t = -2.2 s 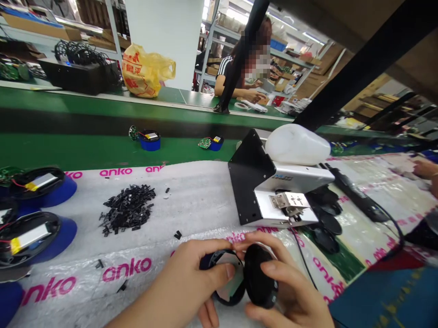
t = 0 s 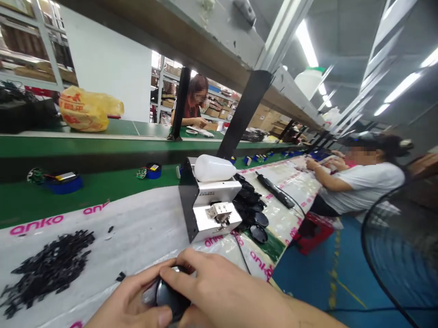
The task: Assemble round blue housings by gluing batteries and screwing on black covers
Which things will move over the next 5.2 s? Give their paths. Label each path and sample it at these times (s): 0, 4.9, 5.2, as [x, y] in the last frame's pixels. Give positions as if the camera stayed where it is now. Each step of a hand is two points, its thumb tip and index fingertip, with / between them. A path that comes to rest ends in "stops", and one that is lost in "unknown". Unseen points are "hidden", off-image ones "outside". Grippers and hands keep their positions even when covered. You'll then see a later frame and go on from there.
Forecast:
round blue housing: [156, 296] [161, 305] [157, 297]
left hand: [174, 307]/[183, 262] outside/[191, 268] outside/[187, 265]

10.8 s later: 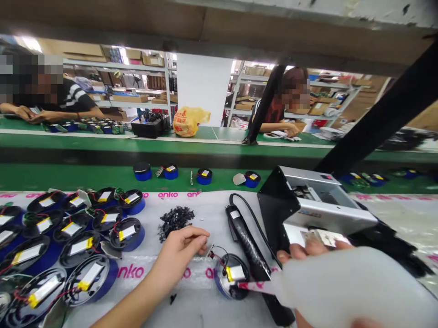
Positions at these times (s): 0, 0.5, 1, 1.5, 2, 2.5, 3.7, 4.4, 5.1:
white plastic glue bottle: [352, 292] [341, 245] [333, 211] [326, 186] stops
round grey-backed circuit board: [208, 250] [210, 255] [209, 251] [211, 249] [214, 246] [235, 253] [226, 250] [226, 253] [244, 279]
left hand: [206, 238]/[210, 238] [212, 244]/[215, 245] [211, 243]/[215, 243] [204, 230]/[203, 228] [207, 233]/[209, 235] [214, 242]/[215, 245] [214, 242]/[214, 242] [218, 242]/[215, 233] [232, 289]/[235, 250]

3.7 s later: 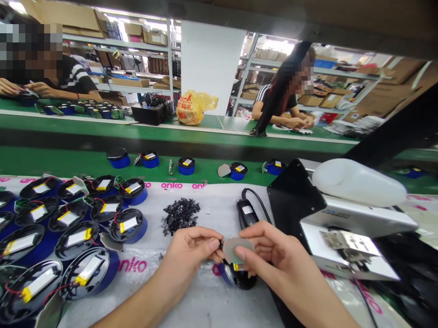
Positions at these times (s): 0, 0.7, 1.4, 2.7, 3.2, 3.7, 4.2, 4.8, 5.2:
round blue housing: [237, 272] [237, 272] [237, 266] [240, 268] [237, 269] [229, 263] [233, 268] [239, 276] [239, 283]
round grey-backed circuit board: [238, 250] [239, 253] [257, 281] [242, 264] [245, 267] [245, 265] [252, 273] [254, 279] [248, 282]
round black cover: hidden hidden hidden hidden hidden hidden outside outside [299, 316]
left hand: [226, 241]/[224, 240] [231, 242]/[225, 229] [245, 292]/[246, 247] [244, 251]/[245, 241] [248, 261]/[242, 243] [265, 266]/[238, 244] [272, 273]/[243, 248] [274, 280]/[248, 262] [260, 281]/[243, 269]
right hand: [235, 247]/[239, 245] [246, 259]/[233, 235] [258, 293]/[250, 258] [257, 277]/[234, 266] [253, 272]/[241, 261] [416, 303]/[398, 284] outside unknown

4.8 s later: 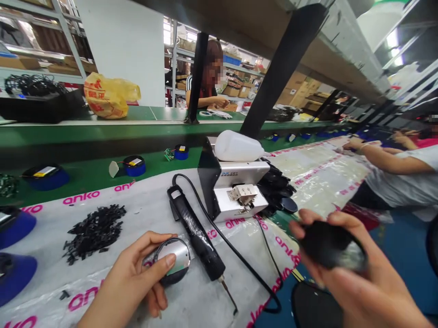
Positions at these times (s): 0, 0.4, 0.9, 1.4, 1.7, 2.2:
round blue housing: [170, 261] [167, 268] [166, 267] [156, 269] [149, 273] [155, 275]
round black cover: [333, 247] [201, 269] [196, 261] [169, 270] [159, 273] [166, 274]
left hand: [185, 250]/[173, 244] [178, 257]/[169, 253] [176, 258]/[171, 247] [165, 263]/[170, 250] [158, 273]/[170, 251] [159, 299]/[174, 255]
right hand: [335, 255]/[327, 225] [199, 289]/[193, 240] [190, 284]/[189, 230] [172, 291]/[161, 243] [161, 296]/[149, 249] [165, 294]/[161, 249]

